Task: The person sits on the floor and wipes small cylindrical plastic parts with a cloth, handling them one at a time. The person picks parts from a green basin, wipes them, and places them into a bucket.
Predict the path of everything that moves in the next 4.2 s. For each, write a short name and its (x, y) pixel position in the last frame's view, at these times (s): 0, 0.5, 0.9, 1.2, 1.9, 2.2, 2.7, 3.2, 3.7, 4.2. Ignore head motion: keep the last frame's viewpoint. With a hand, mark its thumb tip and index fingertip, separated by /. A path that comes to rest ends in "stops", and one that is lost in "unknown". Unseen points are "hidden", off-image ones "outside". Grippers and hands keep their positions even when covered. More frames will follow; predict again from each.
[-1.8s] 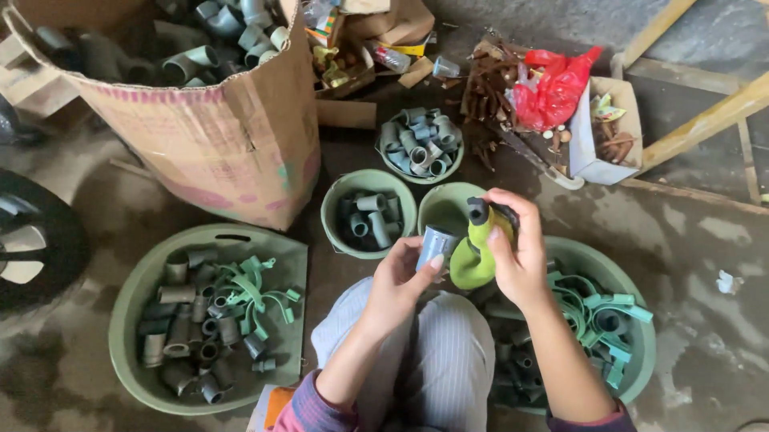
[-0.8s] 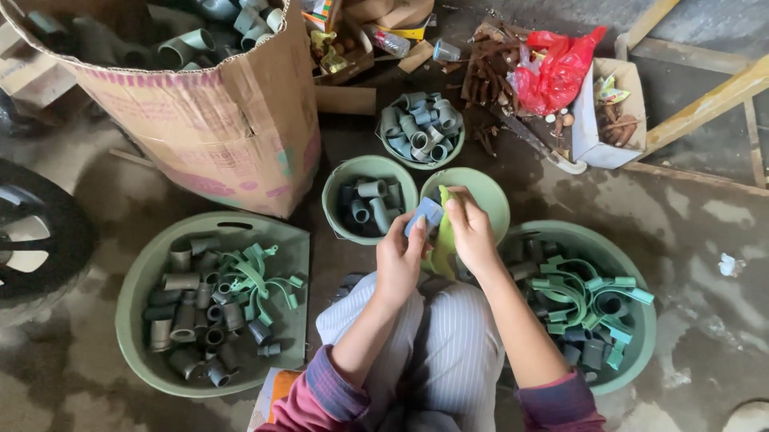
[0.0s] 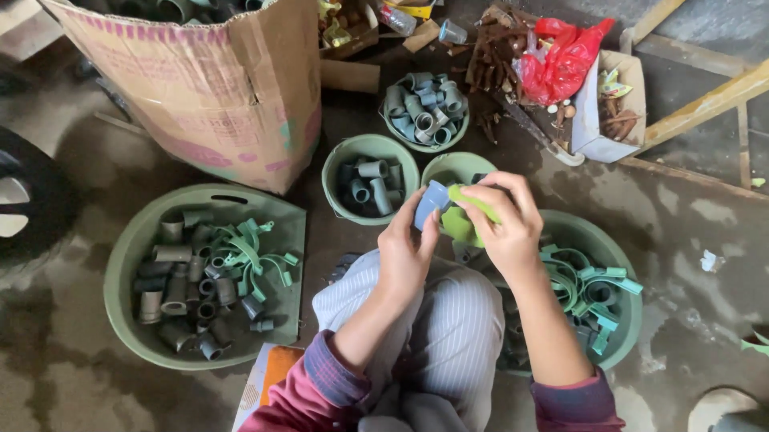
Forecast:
lime green and dark grey cloth: (466, 218) (454, 217) (469, 228) (460, 222) (481, 242) (481, 232) (470, 233) (440, 224) (473, 212) (428, 193)
blue-grey plastic pipe fitting: (430, 205) (424, 203) (417, 199) (434, 206) (447, 207) (445, 201) (422, 207) (407, 225) (420, 213) (395, 185)
left hand: (437, 216)/(422, 192) (431, 213)/(414, 188) (419, 211)/(401, 186) (443, 218)/(425, 190) (453, 221)/(442, 186) (453, 217)/(442, 182) (419, 208)/(420, 189) (391, 210)/(419, 213) (418, 218)/(420, 205) (400, 198)/(414, 190)
right hand: (460, 195)/(465, 188) (444, 202)/(435, 196) (462, 197)/(455, 186) (448, 199)/(440, 187) (473, 201)/(471, 196) (473, 198)/(466, 191) (464, 201)/(458, 195) (417, 213)/(411, 194) (489, 146)/(490, 129) (430, 194)/(442, 137)

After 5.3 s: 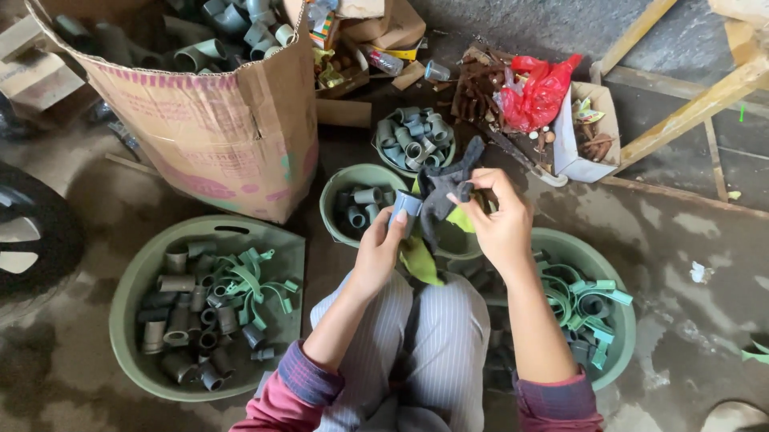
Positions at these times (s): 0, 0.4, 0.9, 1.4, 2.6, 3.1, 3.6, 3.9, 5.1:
lime green and dark grey cloth: (440, 204) (441, 218) (431, 234) (426, 245) (431, 253) (428, 258) (422, 261) (436, 265) (446, 240)
blue-grey plastic pipe fitting: (405, 211) (404, 215) (409, 229) (401, 233) (419, 231) (425, 228) (425, 228) (432, 231) (408, 244)
left hand: (401, 216)/(409, 212) (408, 228)/(401, 204) (409, 234)/(405, 219) (393, 238)/(405, 214) (417, 243)/(414, 222) (416, 230)/(403, 216) (407, 226)/(417, 226) (434, 263)/(424, 245) (392, 220)/(419, 219)
right hand: (455, 190)/(466, 187) (461, 200)/(463, 189) (445, 220)/(440, 216) (425, 238)/(429, 227) (440, 216)/(434, 215) (435, 244)/(449, 233) (429, 246)/(447, 234) (443, 246)/(448, 238) (444, 259)/(446, 243)

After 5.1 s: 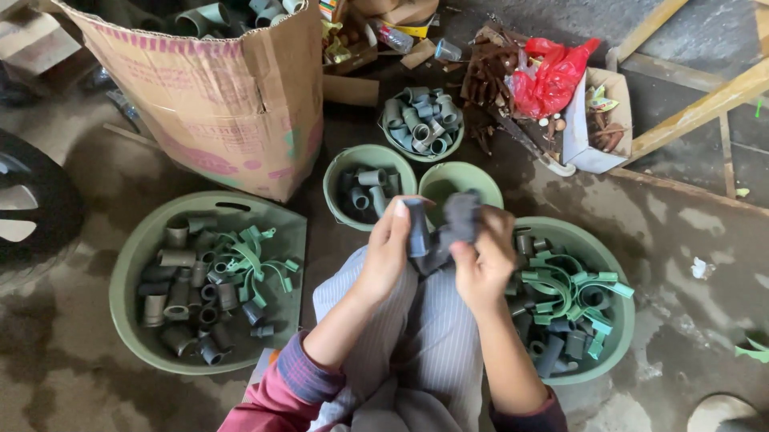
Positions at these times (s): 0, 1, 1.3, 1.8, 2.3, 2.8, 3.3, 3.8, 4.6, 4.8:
lime green and dark grey cloth: (457, 226) (424, 229) (433, 241) (434, 241) (448, 242) (432, 224) (425, 240) (430, 239) (460, 239) (449, 223)
blue-grey plastic pipe fitting: (416, 228) (415, 244) (424, 245) (457, 244) (473, 202) (459, 209) (445, 216) (449, 218) (444, 223) (433, 215)
left hand: (401, 202)/(428, 203) (383, 207)/(438, 209) (378, 223)/(429, 198) (430, 233)/(428, 212) (433, 231)/(457, 227) (418, 209)/(420, 198) (424, 227)/(435, 203) (445, 249)/(420, 191) (445, 252)/(437, 207) (438, 240)/(422, 202)
right hand: (454, 245)/(456, 229) (423, 243)/(433, 225) (443, 232)/(455, 227) (496, 230)/(492, 213) (489, 224)/(486, 224) (447, 231)/(449, 230) (461, 229)/(460, 227) (453, 230)/(460, 231) (476, 223)/(476, 233) (456, 231)/(446, 228)

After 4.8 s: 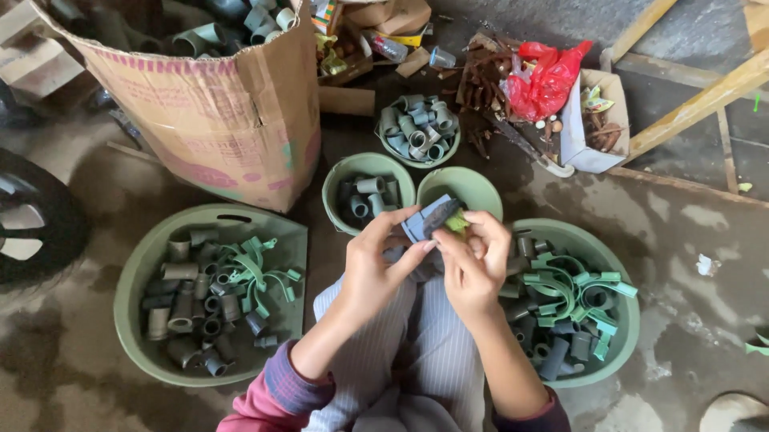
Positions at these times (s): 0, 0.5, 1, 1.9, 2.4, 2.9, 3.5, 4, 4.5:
lime green and dark grey cloth: (440, 228) (429, 229) (425, 247) (415, 227) (399, 228) (387, 204) (345, 219) (269, 296) (259, 310)
blue-grey plastic pipe fitting: (424, 221) (413, 232) (421, 222) (386, 211) (367, 183) (372, 189) (350, 188) stops
left hand: (430, 245)/(413, 208) (398, 227)/(425, 232) (399, 224)/(417, 232) (387, 218)/(387, 185) (370, 184)/(368, 187) (365, 193)/(365, 199) (341, 221)/(339, 209) (239, 332)/(239, 332) (272, 315)/(261, 325)
right hand: (447, 236)/(437, 233) (433, 239)/(426, 227) (422, 257)/(415, 248) (401, 245)/(421, 201) (400, 182)/(401, 185) (399, 172)/(398, 176) (348, 233)/(344, 214) (265, 295)/(250, 288) (257, 308)/(243, 303)

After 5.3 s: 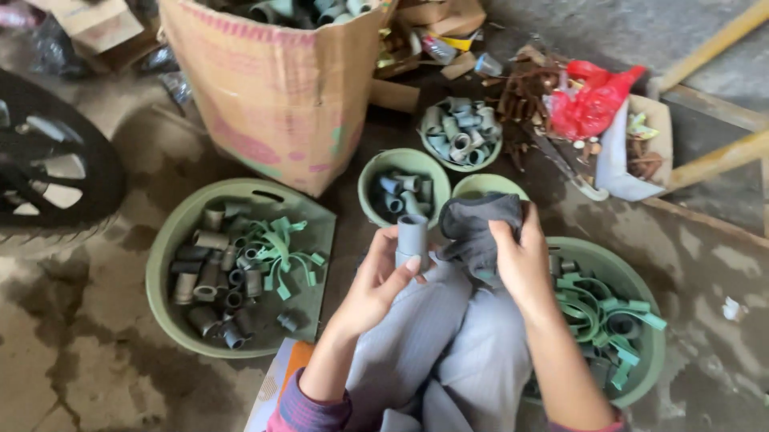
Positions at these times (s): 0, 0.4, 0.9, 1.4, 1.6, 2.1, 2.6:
lime green and dark grey cloth: (481, 234) (514, 278) (506, 285) (512, 295) (521, 284) (512, 288) (500, 292)
grey plastic pipe fitting: (412, 240) (485, 245) (491, 259) (491, 270) (483, 277) (492, 271) (496, 262)
left hand: (417, 262)/(416, 230) (470, 249)/(479, 234) (464, 255)/(490, 249) (459, 261)/(485, 261) (451, 260)/(482, 261) (470, 270)/(484, 261) (464, 262)/(489, 249)
right hand: (493, 216)/(516, 196) (503, 290)/(541, 253) (503, 292)/(492, 276) (510, 299)/(498, 295) (525, 284)/(511, 280) (513, 297)/(505, 284) (501, 301)/(491, 285)

